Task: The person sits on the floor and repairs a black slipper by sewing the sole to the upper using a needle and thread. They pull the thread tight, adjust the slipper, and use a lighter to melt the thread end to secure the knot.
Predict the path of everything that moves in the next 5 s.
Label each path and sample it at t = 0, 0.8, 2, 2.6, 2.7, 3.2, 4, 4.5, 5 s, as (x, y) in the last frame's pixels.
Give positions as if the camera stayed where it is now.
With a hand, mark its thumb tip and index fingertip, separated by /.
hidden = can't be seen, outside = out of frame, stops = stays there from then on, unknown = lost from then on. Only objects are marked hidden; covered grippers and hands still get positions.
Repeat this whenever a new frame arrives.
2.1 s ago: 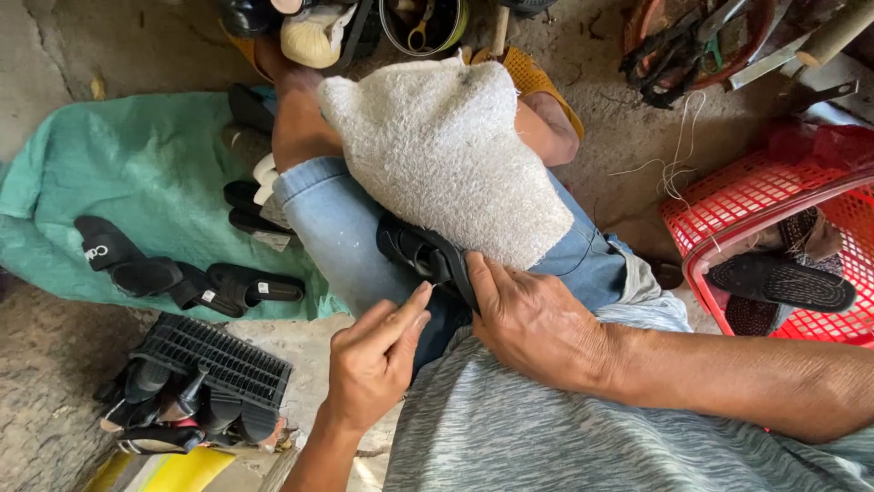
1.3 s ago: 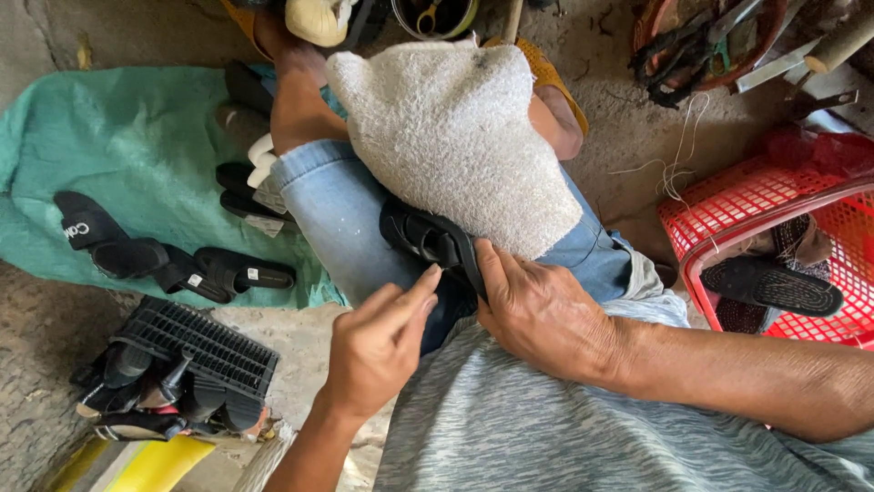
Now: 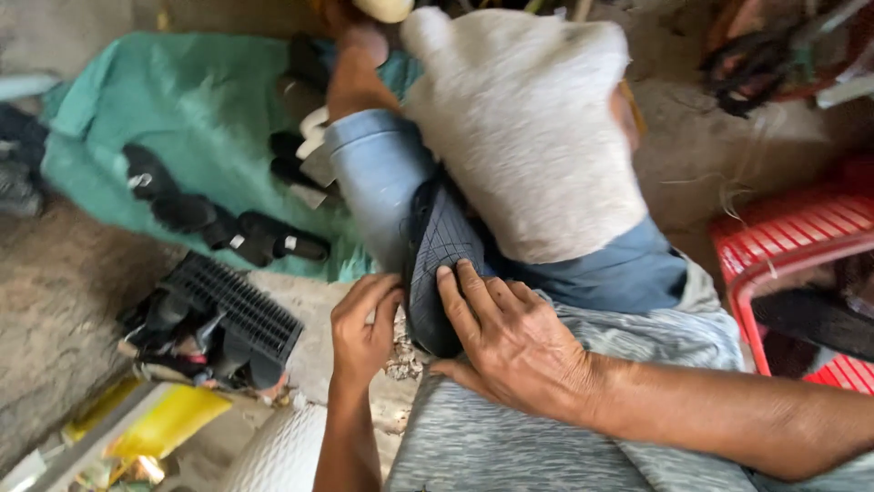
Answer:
black cross-strap slipper: (440, 262) (465, 266) (451, 265) (444, 257) (431, 237) (407, 243) (381, 258) stops
wooden-handled sewing awl: hidden hidden hidden hidden hidden (407, 276) (409, 310) (410, 314) hidden
thin black sewing thread: hidden (540, 198) (510, 297) hidden hidden hidden hidden (498, 238) (500, 242)
left hand: (392, 290)/(401, 278) (443, 315)/(447, 294) (454, 304)/(447, 291) (436, 279)/(429, 274) (424, 259)/(416, 255) (437, 269)/(398, 296) (428, 314)/(408, 330) (424, 315)/(416, 326) (429, 286)/(425, 278)
right hand: (425, 368)/(443, 269) (479, 348)/(505, 265) (525, 323)/(505, 328) (471, 263)/(444, 247) (479, 239)/(452, 229) (444, 247)/(446, 264) (506, 280)/(462, 257) (420, 310)/(419, 307) (461, 323)/(468, 325)

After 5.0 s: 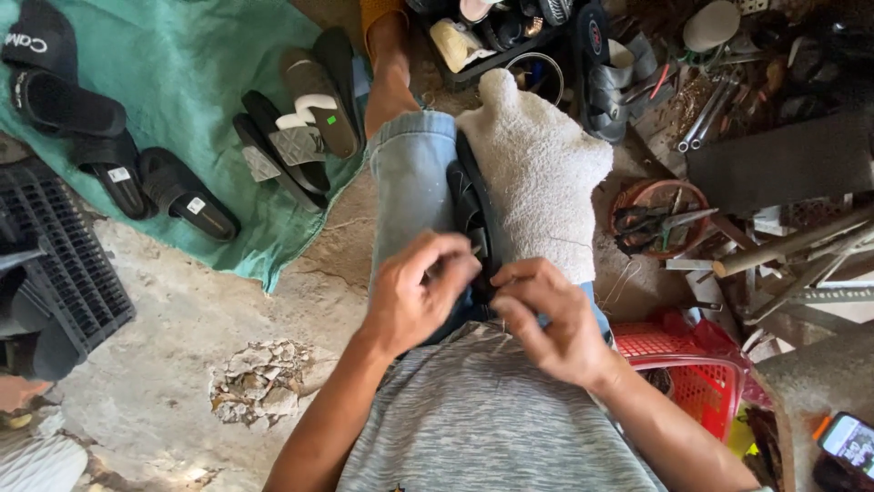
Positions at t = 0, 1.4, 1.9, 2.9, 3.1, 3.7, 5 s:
black cross-strap slipper: (474, 219) (543, 245) (536, 245) (550, 261) (549, 269) (546, 262) (555, 267)
wooden-handled sewing awl: hidden (535, 216) (512, 215) (541, 281) (534, 268) (484, 227) (536, 270)
left hand: (473, 264)/(472, 256) (534, 229)/(531, 238) (510, 241)/(516, 243) (548, 282)/(534, 274) (546, 279)/(543, 261) (514, 226)/(534, 219) (544, 268)/(531, 274)
right hand: (500, 301)/(495, 309) (564, 293)/(564, 253) (563, 290)/(553, 258) (579, 304)/(586, 291) (581, 300)/(584, 284) (586, 308)/(567, 288) (563, 320)/(561, 310)

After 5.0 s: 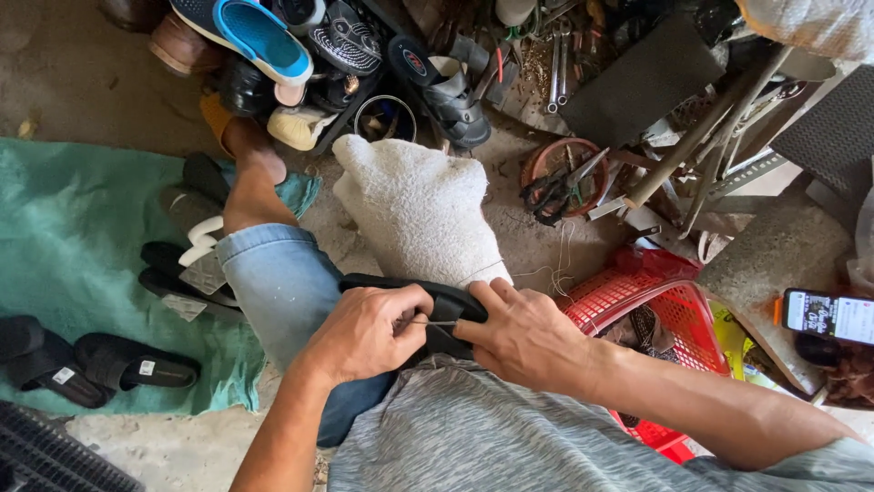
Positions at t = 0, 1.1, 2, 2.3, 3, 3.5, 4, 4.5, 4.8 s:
black cross-strap slipper: (434, 312) (426, 312) (433, 317) (422, 314) (427, 318) (426, 315) (425, 310) (415, 312) (409, 316)
wooden-handled sewing awl: (421, 321) (354, 353) (388, 352) (383, 351) (383, 350) (385, 367) (409, 368) (436, 368) (374, 383)
left hand: (426, 316)/(418, 327) (383, 332)/(385, 328) (416, 339)/(418, 345) (411, 336)/(413, 345) (411, 333)/(412, 341) (413, 338)/(397, 337) (473, 337)/(477, 321) (462, 336)/(451, 334) (409, 358)/(382, 324)
right hand: (479, 344)/(473, 336) (508, 350)/(474, 320) (504, 351)/(478, 330) (480, 335)/(477, 306) (503, 359)/(483, 332) (507, 346)/(497, 335) (502, 331)/(510, 328) (509, 311)/(513, 286) (500, 310)/(505, 296)

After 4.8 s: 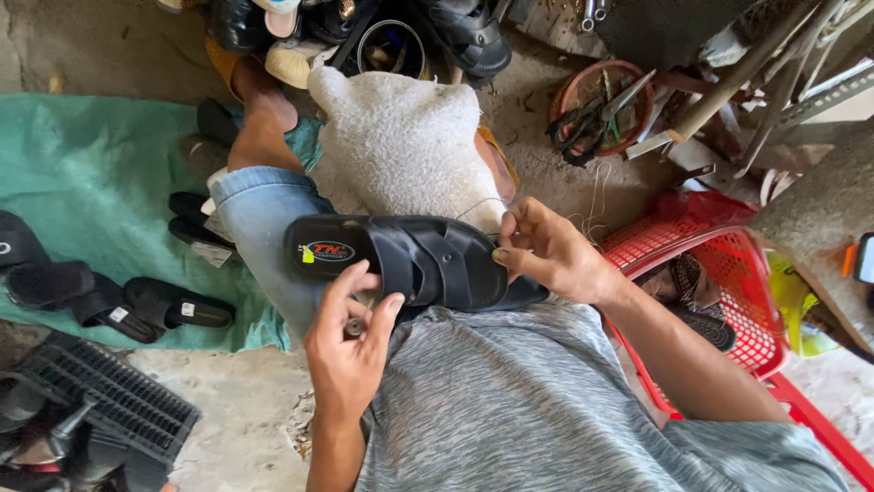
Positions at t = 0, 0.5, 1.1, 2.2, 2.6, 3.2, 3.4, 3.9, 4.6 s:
black cross-strap slipper: (399, 260) (395, 283) (401, 321) (403, 364) (395, 341) (396, 288) (403, 269) (403, 259) (409, 254)
wooden-handled sewing awl: (355, 327) hidden hidden (432, 449) (416, 432) hidden hidden hidden (462, 294)
thin black sewing thread: (483, 202) (494, 209) (508, 217) (508, 217) (508, 217) hidden hidden hidden (485, 241)
left hand: (394, 302)/(364, 267) (428, 353)/(415, 346) (450, 381)/(445, 374) (454, 418)/(456, 396) (444, 396)/(439, 387) (414, 355)/(410, 341) (402, 322)/(397, 311) (462, 290)/(469, 284) (488, 276)/(474, 267)
right hand: (498, 254)/(505, 239) (475, 297)/(494, 226) (486, 297)/(485, 266) (448, 340)/(482, 287) (457, 310)/(464, 270) (490, 290)/(473, 251) (485, 269)/(483, 237) (491, 252)/(487, 247) (477, 252)/(502, 248)

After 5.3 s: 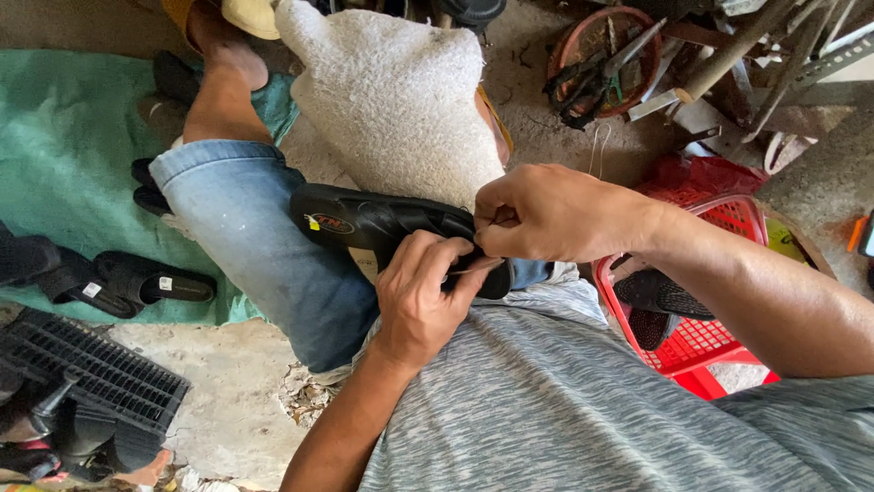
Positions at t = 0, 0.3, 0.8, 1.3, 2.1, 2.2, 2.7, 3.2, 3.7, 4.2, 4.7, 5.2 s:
black cross-strap slipper: (403, 230) (402, 227) (406, 233) (315, 230) (315, 230) (315, 230) (315, 230) (315, 230) (315, 230) (325, 219) (315, 216) (324, 217)
wooden-handled sewing awl: (457, 273) (456, 271) (413, 273) (277, 276) (232, 301) (239, 305) (225, 326) (235, 334) (298, 313) (322, 272) (348, 288) (357, 282)
thin black sewing thread: (483, 227) (480, 229) (448, 249) (385, 256) (279, 268) (286, 267) (288, 275) hidden hidden hidden hidden hidden
left hand: (489, 250)/(470, 248) (479, 243)/(472, 239) (432, 269)/(433, 264) (287, 263)/(294, 263) (248, 287)/(245, 290) (254, 292)/(254, 292) (244, 304)/(238, 310) (252, 301)/(271, 290) (332, 306)/(335, 291) (342, 274)/(355, 254) (343, 287)/(349, 258) (352, 278)/(357, 244)
right hand: (473, 239)/(502, 246) (478, 233)/(493, 251) (499, 238)/(478, 217) (321, 207)/(267, 151) (301, 258)/(239, 219) (300, 254)/(261, 216) (314, 242)/(231, 227) (297, 284)/(235, 275) (378, 255)/(330, 219) (560, 78)/(545, 94) (357, 207)/(344, 185) (375, 310)/(362, 193)

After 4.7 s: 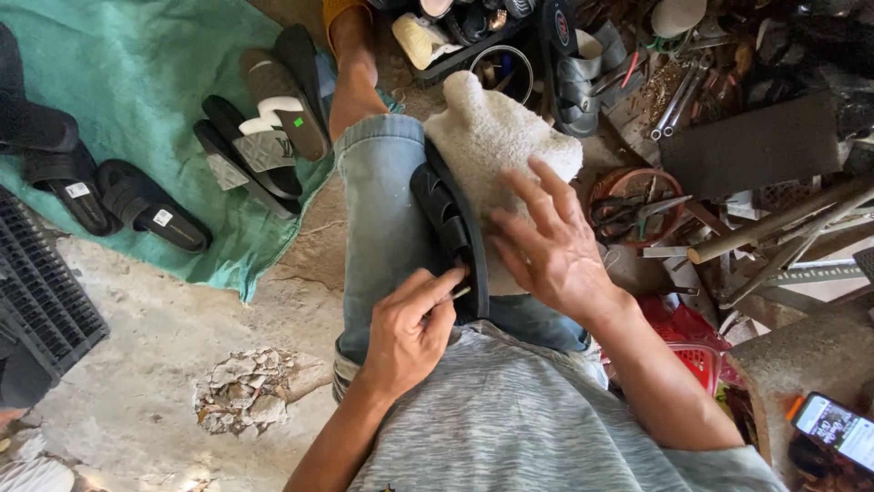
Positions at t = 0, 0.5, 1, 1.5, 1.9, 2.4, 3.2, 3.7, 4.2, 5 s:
black cross-strap slipper: (453, 225) (464, 230) (475, 229) (512, 265) (524, 261) (526, 247) (543, 242) (540, 254) (527, 254) (507, 237)
wooden-handled sewing awl: (451, 297) (465, 295) (482, 286) (541, 285) (544, 247) (558, 240) (567, 263) (569, 244) (564, 267) (517, 269)
left hand: (445, 294)/(464, 271) (460, 290)/(483, 263) (480, 279)/(500, 256) (543, 282)/(569, 275) (543, 245)/(568, 220) (540, 274)/(560, 228) (566, 261)/(566, 265) (580, 258)/(579, 217) (534, 303)/(567, 267) (484, 311)/(514, 273)
right hand: (495, 234)/(493, 213) (467, 325)/(504, 225) (482, 314)/(516, 271) (531, 355)/(558, 305) (551, 331)/(554, 286) (559, 322)/(554, 265) (570, 293)/(557, 295) (578, 286)/(552, 283) (567, 296)/(549, 308) (515, 295)/(535, 253)

